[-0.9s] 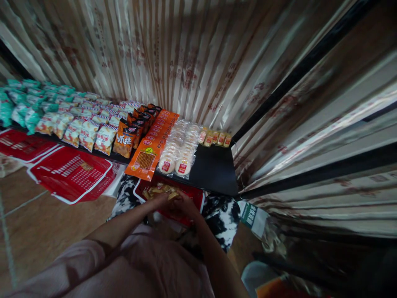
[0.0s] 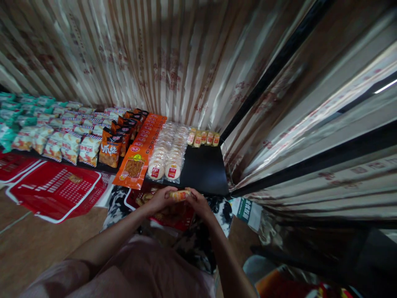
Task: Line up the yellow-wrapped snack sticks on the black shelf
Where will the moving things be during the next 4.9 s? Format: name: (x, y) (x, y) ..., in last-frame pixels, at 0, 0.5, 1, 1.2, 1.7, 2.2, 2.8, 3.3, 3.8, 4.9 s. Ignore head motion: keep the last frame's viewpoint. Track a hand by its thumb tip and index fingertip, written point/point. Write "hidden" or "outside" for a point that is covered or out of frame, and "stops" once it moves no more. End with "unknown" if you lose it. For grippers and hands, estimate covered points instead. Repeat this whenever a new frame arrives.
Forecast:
yellow-wrapped snack stick: (180, 195) (187, 189) (193, 184) (195, 182) (199, 178) (199, 173) (204, 164) (207, 155) (208, 148) (206, 142)
left hand: (178, 200)/(178, 191) (185, 192)/(183, 179) (194, 182)/(192, 172) (195, 178)/(195, 171) (200, 174)/(200, 168) (199, 172)/(200, 166) (204, 168)/(204, 163) unknown
right hand: (187, 195)/(185, 190) (193, 190)/(191, 191) (198, 189)/(195, 186) (201, 187)/(199, 182) (200, 183)/(201, 176) (200, 177)/(202, 173) (204, 167)/(207, 163) (205, 160)/(210, 155) (206, 155)/(209, 149) (207, 151)/(210, 143)

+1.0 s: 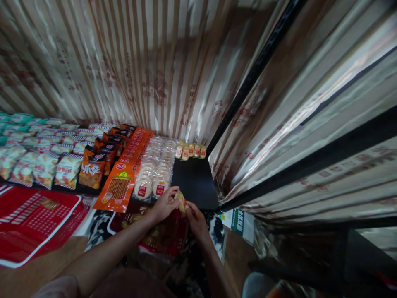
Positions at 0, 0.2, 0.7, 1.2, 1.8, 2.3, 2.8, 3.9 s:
yellow-wrapped snack stick: (181, 201) (183, 199) (187, 194) (187, 188) (192, 178) (194, 168) (195, 161) (193, 155)
left hand: (181, 200)/(179, 188) (183, 195)/(182, 186) (187, 190)/(188, 183) (187, 187)/(188, 181) (191, 182)/(192, 177) unknown
right hand: (186, 206)/(183, 203) (189, 205)/(187, 198) (188, 200)/(189, 191) (187, 193)/(190, 188) (191, 181)/(194, 177) (193, 174)/(197, 168) (194, 168)/(196, 162) (194, 164)/(197, 156)

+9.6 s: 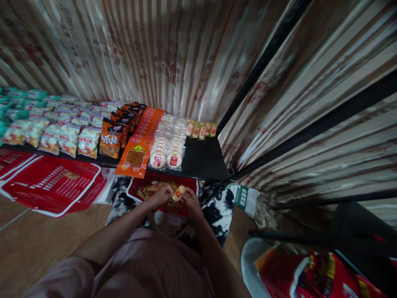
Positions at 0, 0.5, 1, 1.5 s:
yellow-wrapped snack stick: (179, 194) (183, 192) (189, 181) (199, 171)
left hand: (171, 195)/(172, 196) (176, 198)/(176, 198) (185, 188)/(185, 186) (192, 178)/(197, 174)
right hand: (182, 192)/(183, 188) (186, 194)/(189, 184) (192, 183)/(194, 176) (204, 173)/(203, 166)

